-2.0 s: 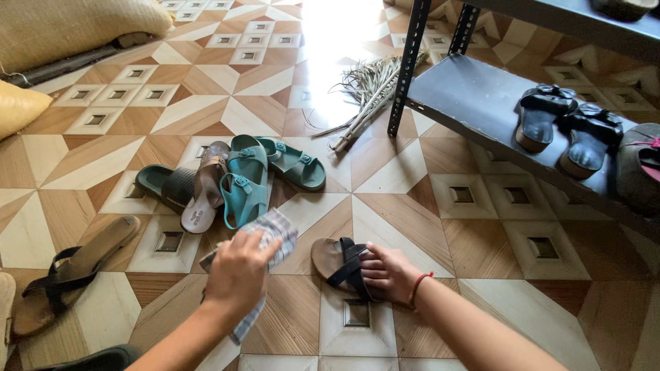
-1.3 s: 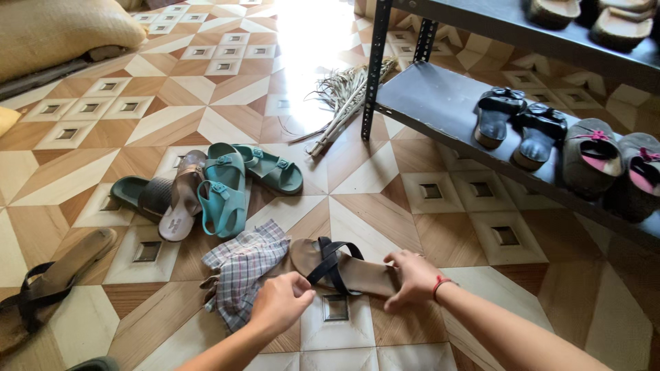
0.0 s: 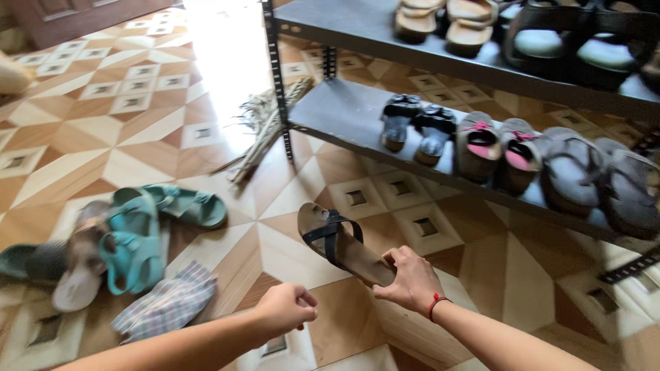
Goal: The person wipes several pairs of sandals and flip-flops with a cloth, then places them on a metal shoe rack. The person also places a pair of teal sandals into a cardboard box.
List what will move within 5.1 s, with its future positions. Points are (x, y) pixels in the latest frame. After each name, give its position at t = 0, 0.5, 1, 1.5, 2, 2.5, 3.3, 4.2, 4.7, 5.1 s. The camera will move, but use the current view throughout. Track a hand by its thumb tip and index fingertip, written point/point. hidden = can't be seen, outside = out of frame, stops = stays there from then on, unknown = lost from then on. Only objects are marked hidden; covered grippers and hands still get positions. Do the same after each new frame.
brown sandal with black cross straps: (345, 245) (444, 228) (517, 232) (545, 233) (543, 235) (545, 234) hidden hidden hidden hidden
left hand: (313, 314)/(312, 308) (415, 300)/(410, 293) (474, 282)/(466, 276) (488, 269)/(489, 264) (486, 260)/(486, 257) (483, 257)/(486, 253) (461, 246)/(460, 239) (221, 250)/(220, 236) (44, 317)/(35, 307) outside
right hand: (375, 288)/(386, 262) (456, 274)/(480, 256) (509, 261)/(536, 261) (524, 241)/(553, 254) (526, 240)/(560, 247) (528, 240)/(563, 243) (494, 245)/(505, 233) (311, 245)/(313, 223) (197, 276)/(199, 254) (164, 305)/(157, 283)

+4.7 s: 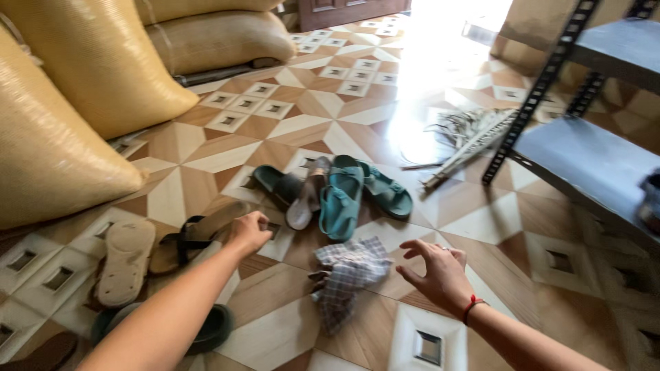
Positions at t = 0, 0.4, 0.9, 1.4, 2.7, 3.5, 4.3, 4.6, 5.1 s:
checkered cloth: (349, 276) (349, 276) (349, 276) (349, 276) (349, 276) (353, 283) (440, 297) (415, 310) (442, 306)
brown sandal with black cross straps: (196, 237) (205, 229) (207, 229) (227, 214) (492, 323) (473, 310) (479, 326) (470, 312) (488, 322)
left hand: (268, 233)/(265, 222) (211, 235)/(208, 227) (202, 245)/(205, 243) (215, 222)/(216, 222) (469, 323)/(468, 321) (363, 279)/(381, 258) (454, 307)/(475, 298) (429, 319)/(443, 316) (465, 318)/(485, 309)
right hand: (398, 269)/(403, 249) (361, 277)/(360, 255) (375, 275)/(378, 257) (401, 277)/(405, 259) (531, 325)/(532, 313) (483, 293)/(467, 298) (477, 301)/(465, 300) (474, 300)/(461, 304) (477, 299)/(466, 300)

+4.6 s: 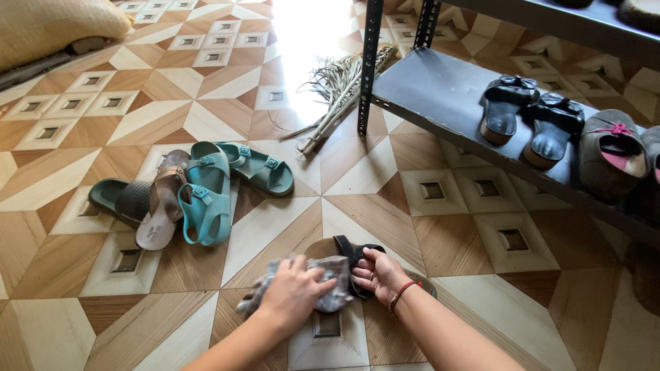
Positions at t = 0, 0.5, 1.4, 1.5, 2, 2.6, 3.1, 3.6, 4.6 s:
checkered cloth: (307, 283) (334, 268) (256, 268) (256, 255) (265, 264) (255, 259) (255, 259) (255, 259) hidden
brown sandal with black cross straps: (363, 264) (377, 269) (355, 270) (358, 271) (371, 278) (403, 284) (505, 284) (645, 312) outside
left hand: (313, 292)/(329, 283) (349, 277)/(366, 261) (257, 269)/(277, 246) (253, 259)/(273, 231) (279, 289)/(279, 244) (312, 289)/(320, 252) (397, 294)/(407, 268) (499, 325)/(509, 302) (593, 333)/(588, 312)
right hand: (367, 250)/(357, 257) (367, 249)/(357, 253) (371, 251)/(360, 262) (376, 251)/(372, 257) (417, 321)/(414, 270) (453, 330)/(452, 288) (547, 351)/(555, 305) outside outside

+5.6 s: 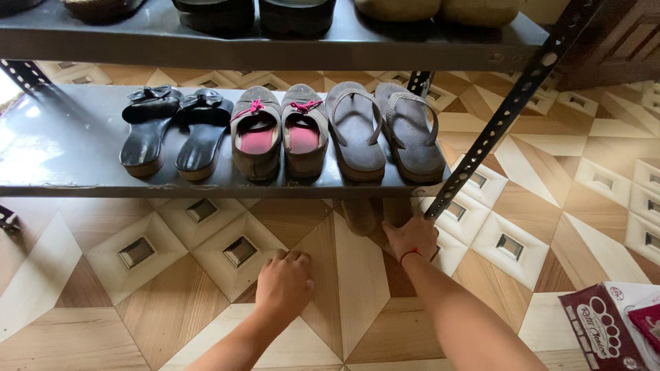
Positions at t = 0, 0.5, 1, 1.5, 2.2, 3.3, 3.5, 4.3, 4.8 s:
left hand: (304, 279)/(303, 264) (319, 270)/(334, 239) (364, 259)/(368, 224) (362, 268)/(367, 231) (308, 270)/(324, 237) outside outside unknown
right hand: (383, 224)/(416, 210) (382, 226)/(412, 209) (386, 227)/(400, 210) (388, 236)/(398, 213) (376, 237)/(375, 223) outside/(103, 341) outside outside outside

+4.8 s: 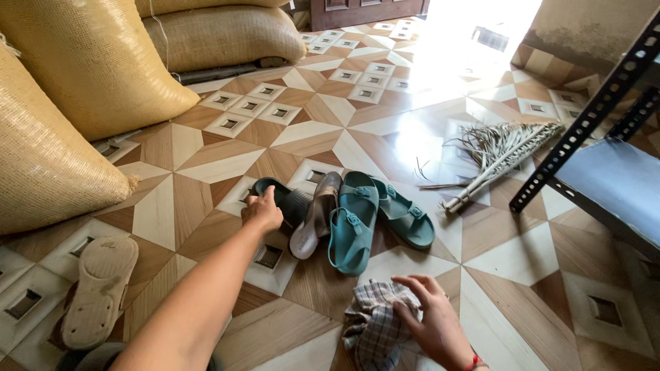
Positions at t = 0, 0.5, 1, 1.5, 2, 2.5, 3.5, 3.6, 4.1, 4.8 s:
dark green slide sandal: (282, 202) (270, 208) (260, 261) (279, 325) (286, 329) (286, 329) (289, 329) (289, 330) (328, 328) outside
brown flip-flop: (316, 214) (316, 214) (316, 214) (316, 214) (290, 251) (284, 236) (248, 262) stops
left hand: (278, 211)/(272, 188) (285, 219)/(268, 207) (280, 249)/(264, 258) (295, 286)/(297, 294) (278, 241)/(295, 236) (267, 237)/(270, 244) (278, 311)/(299, 266) (285, 302)/(303, 261) (318, 276)/(307, 239) outside/(505, 313)
right hand: (396, 303)/(392, 277) (400, 305)/(398, 279) (408, 313)/(405, 287) (414, 321)/(407, 290) (387, 324)/(381, 294) (386, 329)/(379, 300) (420, 321)/(417, 296) (425, 323)/(421, 297) (468, 336)/(463, 306) outside

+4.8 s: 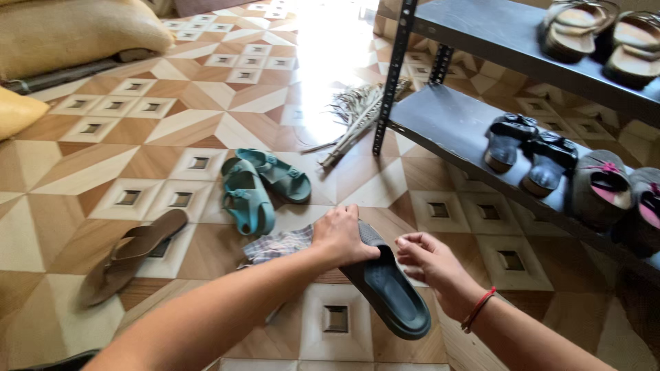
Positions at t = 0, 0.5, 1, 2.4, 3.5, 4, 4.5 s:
checkered cloth: (276, 249) (276, 249) (287, 262) (367, 260) (377, 249) (390, 292) (386, 230)
dark green slide sandal: (384, 283) (400, 279) (383, 268) (393, 273) (392, 272) (409, 254) (408, 263)
left hand: (379, 253)/(352, 218) (394, 264)/(369, 222) (299, 270)/(314, 237) (360, 272)/(387, 252) (366, 260)/(383, 228) (379, 304)/(395, 277) (376, 245)/(393, 206)
right hand: (403, 241)/(401, 245) (418, 257)/(410, 266) (400, 247)/(385, 253) (407, 258)/(384, 248) (407, 241)/(383, 233) (436, 243)/(412, 228) (427, 240)/(405, 224)

